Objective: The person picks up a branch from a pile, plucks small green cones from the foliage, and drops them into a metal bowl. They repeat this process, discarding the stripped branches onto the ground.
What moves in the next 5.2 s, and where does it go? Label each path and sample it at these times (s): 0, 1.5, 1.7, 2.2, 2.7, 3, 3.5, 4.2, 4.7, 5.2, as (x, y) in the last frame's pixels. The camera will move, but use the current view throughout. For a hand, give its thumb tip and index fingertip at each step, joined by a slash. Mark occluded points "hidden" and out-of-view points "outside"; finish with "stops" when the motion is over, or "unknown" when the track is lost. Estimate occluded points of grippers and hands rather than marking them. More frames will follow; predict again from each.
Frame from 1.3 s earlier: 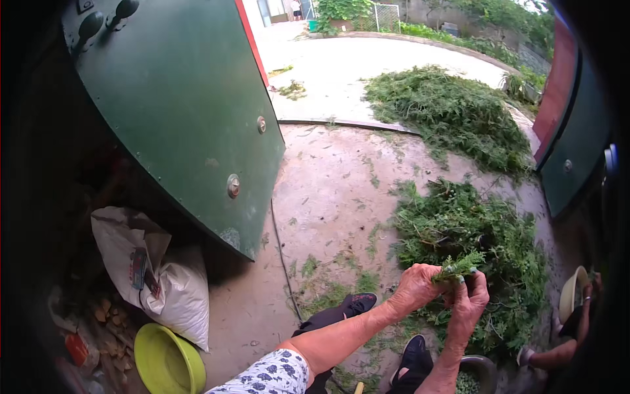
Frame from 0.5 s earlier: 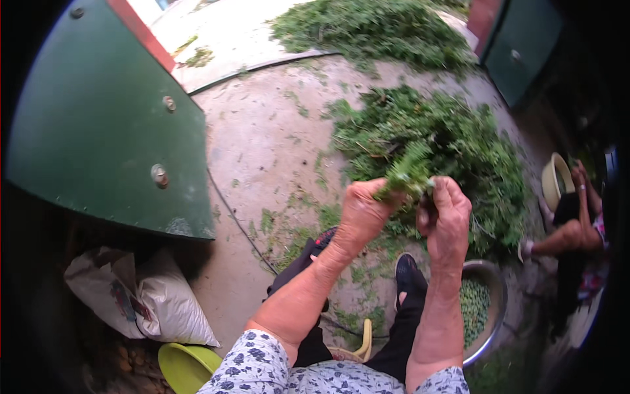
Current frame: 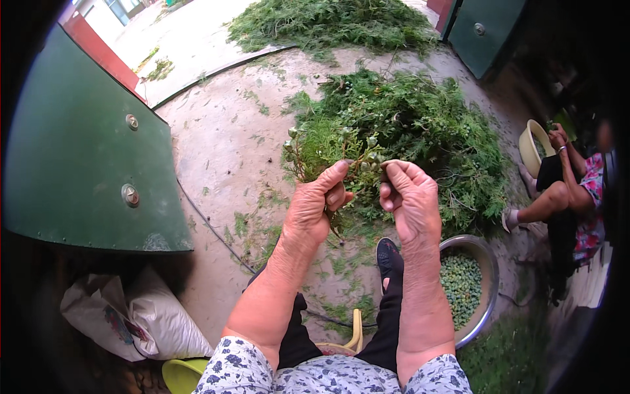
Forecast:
green cypress sprig: (333, 158) (344, 169) (355, 172) (356, 170) (359, 172) (360, 173) (363, 182) (347, 170) stops
left hand: (341, 160)/(335, 186) (365, 188)/(359, 186) (373, 197)/(366, 181) (377, 193)/(370, 184) (378, 200)/(373, 187) (380, 200)/(375, 185) (382, 205)/(376, 191) (362, 189)/(357, 191) (357, 184)/(359, 197) (360, 183)/(352, 205)
right hand: (393, 164)/(387, 165) (429, 158)/(425, 156) (399, 170)/(398, 169) (414, 164)/(408, 169) (416, 164)/(409, 174) (419, 162)/(409, 173) (428, 166)/(421, 162) (420, 177)/(420, 164) (420, 170)/(423, 168) (400, 183)/(404, 171)

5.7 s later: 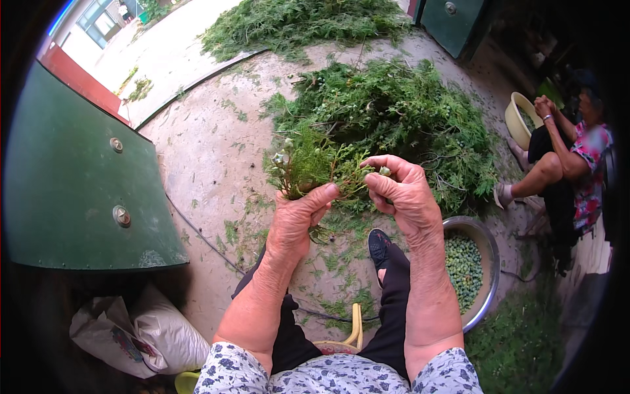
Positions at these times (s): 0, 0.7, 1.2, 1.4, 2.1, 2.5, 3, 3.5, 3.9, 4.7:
green cypress sprig: (315, 169) (334, 181) (337, 183) (339, 182) (336, 178) (325, 178) (346, 181) (358, 180) (356, 181) (310, 160)
handful of small green cones: hidden hidden hidden (382, 176) (397, 175) (406, 175) (368, 184) hidden hidden (421, 176)
left hand: (333, 187)/(326, 185) (349, 211)/(346, 187) (353, 214)/(354, 190) (353, 210)/(353, 188) (350, 203)/(345, 192) (346, 202)/(340, 192) (348, 207)/(345, 200) (355, 203)/(352, 190) (350, 199)/(345, 191) (314, 177)/(315, 168)
right hand: (369, 175)/(366, 166) (372, 167)/(359, 161) (363, 172)/(355, 164) (360, 171)/(359, 161) (365, 168)/(362, 157) (416, 150)/(408, 152) (355, 191)/(352, 183) (359, 187)/(360, 184) (353, 187)/(355, 186) (423, 158)/(417, 148)

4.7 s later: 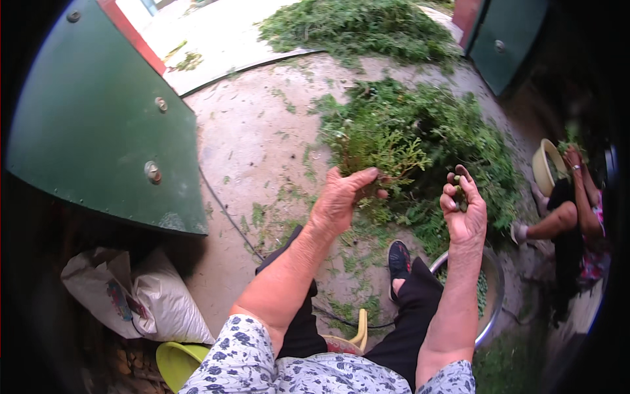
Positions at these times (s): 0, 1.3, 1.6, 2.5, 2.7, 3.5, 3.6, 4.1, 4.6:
green cypress sprig: (374, 156) (435, 240) (426, 260) (365, 273) (354, 266) (371, 268) (369, 270) (386, 271) (396, 297)
left hand: (375, 171)/(376, 164) (427, 245)/(443, 246) (432, 278)/(438, 271) (382, 301)/(379, 281) (376, 294)/(369, 271) (384, 302)/(382, 281) (385, 303)/(384, 285) (357, 290)/(368, 272) (358, 307)/(381, 289)
right hand: (464, 177)/(460, 168) (480, 296)/(483, 284) (443, 310)/(451, 295) (419, 318)/(411, 309) (433, 308)/(430, 303) (472, 298)/(476, 291) (481, 302)/(486, 293) (477, 306)/(476, 298) (419, 316)/(416, 307)

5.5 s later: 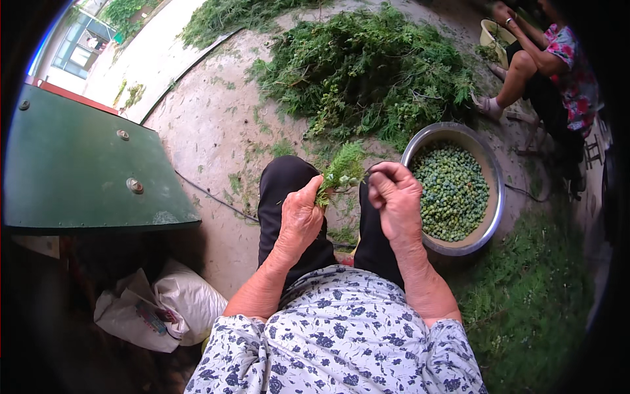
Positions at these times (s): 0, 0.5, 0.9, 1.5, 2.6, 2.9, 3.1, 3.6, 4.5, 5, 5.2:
green cypress sprig: (342, 171) (348, 177) (345, 176) (349, 175) (358, 174) (360, 175) (356, 177) (354, 174) (256, 148) (214, 187) (257, 257)
left hand: (326, 188)/(327, 186) (334, 193)/(335, 192) (327, 198)/(330, 188) (319, 200)/(325, 175) (326, 200)/(334, 176) (331, 202)/(338, 177) (331, 200)/(335, 176) (328, 196)/(330, 173) (276, 164)/(282, 157) (235, 200)/(235, 195) (266, 263)/(264, 261)
right hand: (372, 175)/(372, 168) (374, 177)/(375, 168) (361, 191)/(363, 177) (388, 178)/(384, 169) (364, 193)/(360, 178) (362, 198)/(359, 187) (359, 197)/(362, 184) (353, 208)/(349, 199) (483, 177)/(484, 172) (422, 142)/(418, 134) (392, 148)/(388, 142)

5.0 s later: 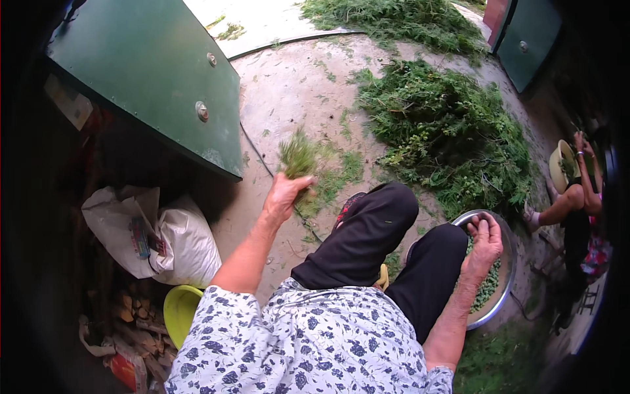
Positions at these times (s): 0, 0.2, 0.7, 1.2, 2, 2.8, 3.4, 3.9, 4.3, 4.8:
green cypress sprig: (296, 160) (282, 241) (247, 28) hidden hidden hidden hidden hidden hidden hidden
cypress branch with cone cluster: hidden hidden hidden hidden hidden (465, 114) (451, 170) (448, 143) (442, 111) (395, 146)
left hand: (310, 183)/(311, 178) (287, 251)/(286, 248) (247, 45)/(249, 47) (421, 127)/(421, 124) (473, 203)/(475, 202) (460, 160)/(462, 166) (457, 159)/(460, 166) (437, 138)/(437, 135) (427, 118)/(429, 121) (396, 141)/(407, 146)
right hand: (483, 221)/(483, 213) (461, 213)/(460, 207) (456, 215)/(455, 209) (465, 215)/(464, 210) (449, 189)/(445, 190) (459, 125)/(457, 130) (451, 208)/(448, 209) (461, 191)/(457, 190) (444, 187)/(442, 183) (390, 227)/(384, 220)

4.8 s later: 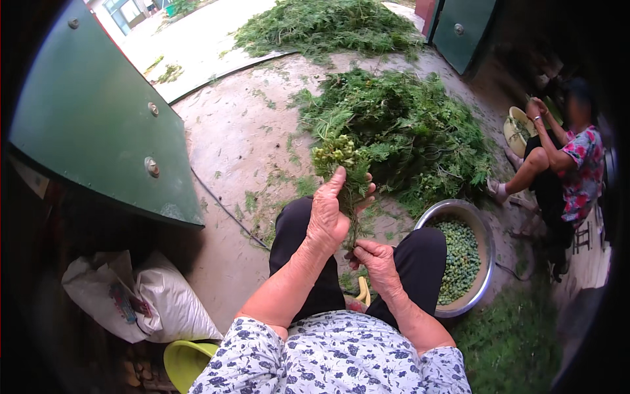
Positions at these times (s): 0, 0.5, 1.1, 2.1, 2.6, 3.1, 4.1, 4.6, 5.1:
cypress branch with cone cluster: (344, 171) (366, 191) (376, 234) (379, 235) (371, 238) (369, 247) (370, 255) (369, 258) (369, 261)
left hand: (343, 168)/(356, 169) (360, 207)/(364, 205) (370, 241)/(360, 244) (372, 242)/(363, 244) (369, 243)/(367, 236) (370, 248)/(362, 247) (368, 252)/(364, 247) (371, 253)/(361, 255) (370, 256)/(366, 253)
right hand: (356, 249)/(350, 243) (378, 232)/(377, 224) (376, 237)/(375, 240) (382, 238)/(383, 243) (378, 243)/(379, 228) (380, 244)/(379, 239) (383, 243)/(381, 236) (373, 251)/(372, 247) (377, 254)/(372, 248)

